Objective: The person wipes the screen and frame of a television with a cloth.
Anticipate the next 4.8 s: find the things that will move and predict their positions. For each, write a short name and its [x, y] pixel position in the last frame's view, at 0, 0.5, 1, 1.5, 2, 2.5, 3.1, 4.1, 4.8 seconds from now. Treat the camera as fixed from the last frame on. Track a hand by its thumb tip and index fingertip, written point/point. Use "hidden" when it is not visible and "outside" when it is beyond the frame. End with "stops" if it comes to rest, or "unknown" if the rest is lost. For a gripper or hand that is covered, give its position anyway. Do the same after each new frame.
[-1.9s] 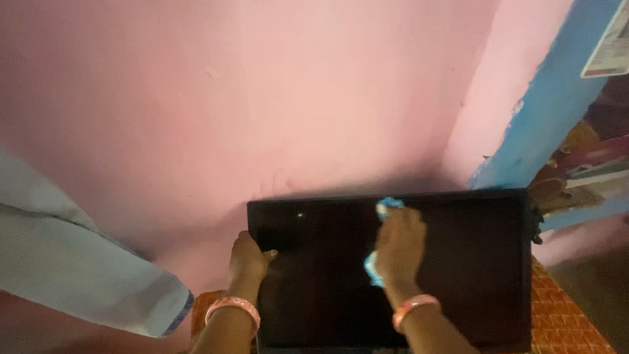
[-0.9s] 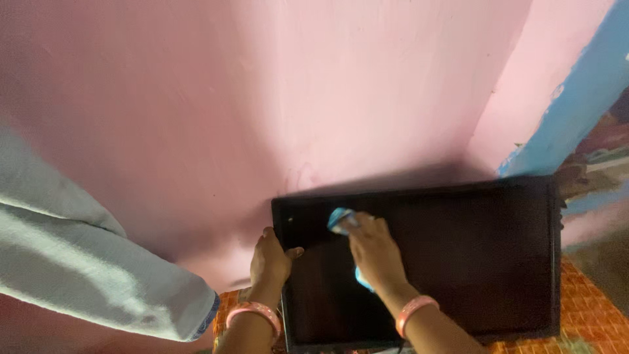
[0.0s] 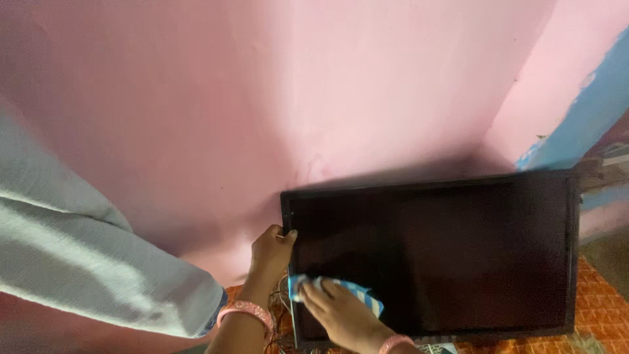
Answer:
blue and white striped cloth: [337, 293] [348, 231] [346, 284] [354, 292] [356, 283] [349, 283] [344, 243] [405, 224] [452, 221]
left hand: [294, 233]/[286, 238] [289, 235]/[289, 234] [289, 237]/[288, 233] [291, 237]/[288, 230] [290, 237]/[288, 231] [285, 239]/[293, 241] [282, 259]/[294, 249] [347, 251]/[313, 200] [343, 262]/[309, 194]
right hand: [321, 312]/[306, 292] [329, 250]/[308, 229] [326, 303]/[302, 288] [327, 306]/[312, 284] [333, 296]/[315, 283] [328, 306]/[300, 282] [342, 257]/[300, 239] [393, 224]/[377, 195] [437, 215]/[433, 187]

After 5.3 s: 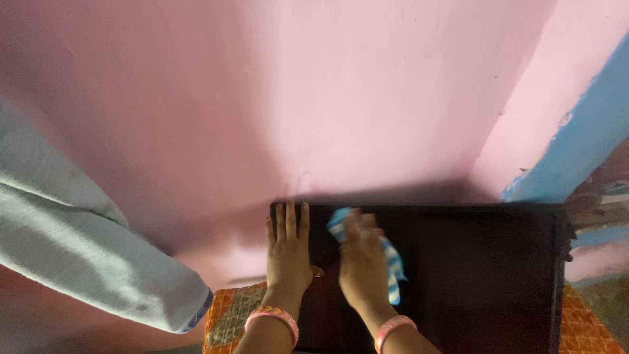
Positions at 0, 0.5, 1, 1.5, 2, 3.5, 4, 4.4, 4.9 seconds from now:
blue and white striped cloth: [370, 252] [490, 269] [406, 263] [446, 265] [469, 271] [435, 276] [489, 276] [445, 278] [452, 273]
left hand: [320, 272]/[303, 204] [322, 272]/[304, 202] [320, 276]/[304, 204] [337, 263]/[341, 198] [328, 252]/[340, 198] [324, 249]/[337, 200] [328, 254]/[340, 199] stops
right hand: [354, 245]/[355, 213] [485, 256]/[501, 232] [384, 267]/[371, 233] [442, 247]/[451, 220] [478, 244]/[476, 228] [431, 254]/[416, 233] [496, 235]/[494, 229] [446, 247]/[443, 226] [448, 242]/[445, 232]

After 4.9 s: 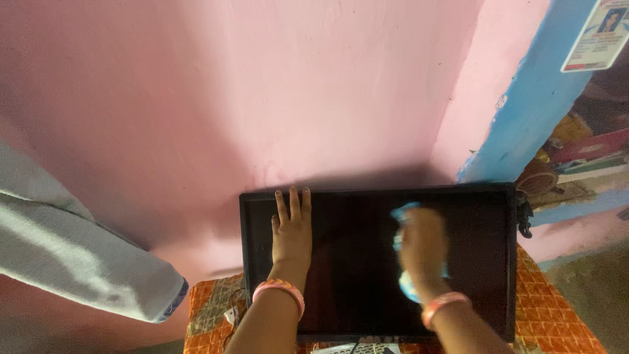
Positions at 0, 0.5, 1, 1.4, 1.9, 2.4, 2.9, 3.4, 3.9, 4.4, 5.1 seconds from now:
blue and white striped cloth: [413, 253] [447, 259] [381, 257] [378, 251] [355, 259] [427, 258] [389, 289] [384, 278] [335, 266] [339, 304] [343, 302]
left hand: [294, 245]/[304, 190] [292, 242]/[302, 187] [302, 256]/[301, 194] [301, 252]/[301, 191] [301, 252]/[301, 192] [302, 256]/[301, 193] [302, 256]/[300, 192] [277, 284]/[262, 235] [255, 271]/[251, 246] [251, 269]/[255, 263] [251, 275]/[260, 273]
right hand: [409, 224]/[406, 215] [451, 237]/[461, 209] [357, 256]/[346, 230] [360, 224]/[400, 200] [340, 240]/[345, 208] [438, 228]/[462, 206] [366, 295]/[340, 279] [361, 279]/[329, 262] [314, 266]/[279, 253] [312, 326]/[283, 326] [318, 338]/[293, 332]

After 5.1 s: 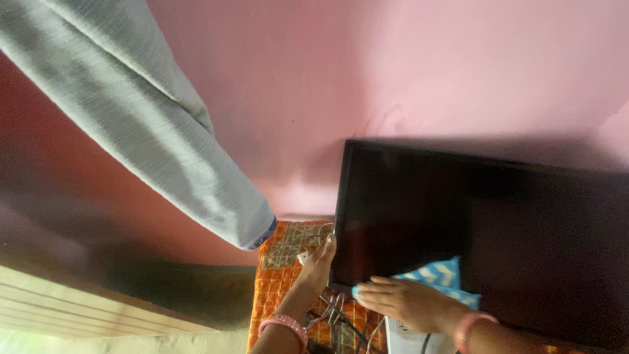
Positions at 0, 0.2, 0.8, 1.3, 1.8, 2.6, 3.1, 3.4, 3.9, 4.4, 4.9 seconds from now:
blue and white striped cloth: [423, 283] [459, 296] [449, 295] [406, 292] [442, 300] [411, 298] [439, 306] [395, 292] [422, 303] [403, 294] [385, 289]
left hand: [331, 236]/[331, 236] [335, 242]/[324, 244] [334, 241]/[316, 243] [334, 244]/[315, 243] [322, 244]/[319, 248] [325, 255]/[320, 247] [327, 250]/[320, 242] [327, 250]/[319, 243] [327, 245]/[322, 239] [329, 245]/[322, 237] [322, 243]/[321, 234]
right hand: [390, 313]/[363, 301] [421, 329]/[397, 313] [404, 338]/[383, 307] [360, 329]/[342, 302] [383, 330]/[366, 303] [364, 306]/[360, 295] [403, 310]/[390, 300] [360, 300]/[343, 286] [404, 305]/[384, 293] [376, 299]/[355, 286] [357, 291]/[335, 281]

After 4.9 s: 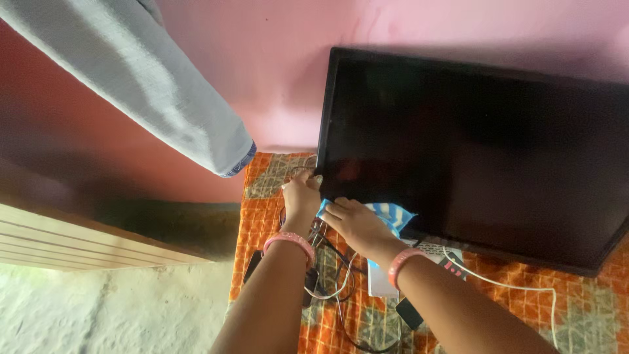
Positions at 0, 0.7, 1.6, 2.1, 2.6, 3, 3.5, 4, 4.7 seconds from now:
blue and white striped cloth: [374, 220] [367, 216] [389, 224] [387, 220] [428, 234] [393, 202] [444, 180] [429, 193] [411, 199]
left hand: [311, 181]/[310, 172] [316, 180]/[313, 175] [314, 180]/[311, 173] [330, 159]/[321, 139] [324, 153]/[315, 134] [332, 118]/[319, 95] [334, 122]/[321, 103] stops
right hand: [345, 223]/[323, 214] [337, 224]/[321, 215] [368, 228]/[348, 221] [354, 228]/[341, 218] [422, 228]/[411, 204] [373, 192]/[353, 178] [436, 162]/[429, 135] [405, 176]/[399, 166] [371, 199]/[367, 195]

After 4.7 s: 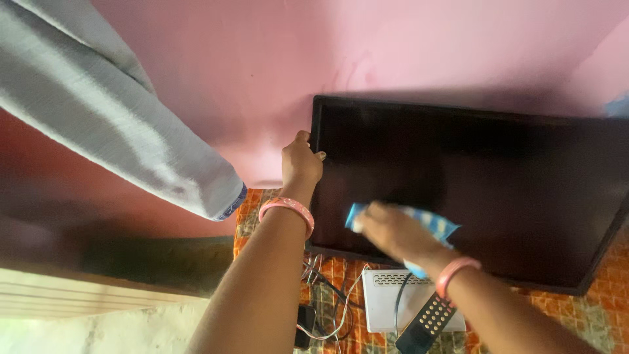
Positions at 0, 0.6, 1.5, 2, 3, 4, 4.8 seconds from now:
blue and white striped cloth: [405, 230] [396, 237] [412, 168] [409, 170] [526, 199] [576, 192] [542, 198]
left hand: [322, 156]/[308, 137] [322, 156]/[307, 136] [323, 158]/[308, 141] [321, 159]/[307, 142] [398, 167]/[422, 97] [392, 138]/[405, 103] [468, 168]/[482, 102]
right hand: [366, 231]/[361, 227] [347, 246]/[347, 244] [371, 164]/[354, 150] [368, 161]/[356, 154] [549, 173]/[568, 142] [583, 194]/[585, 154] [545, 202]/[557, 165]

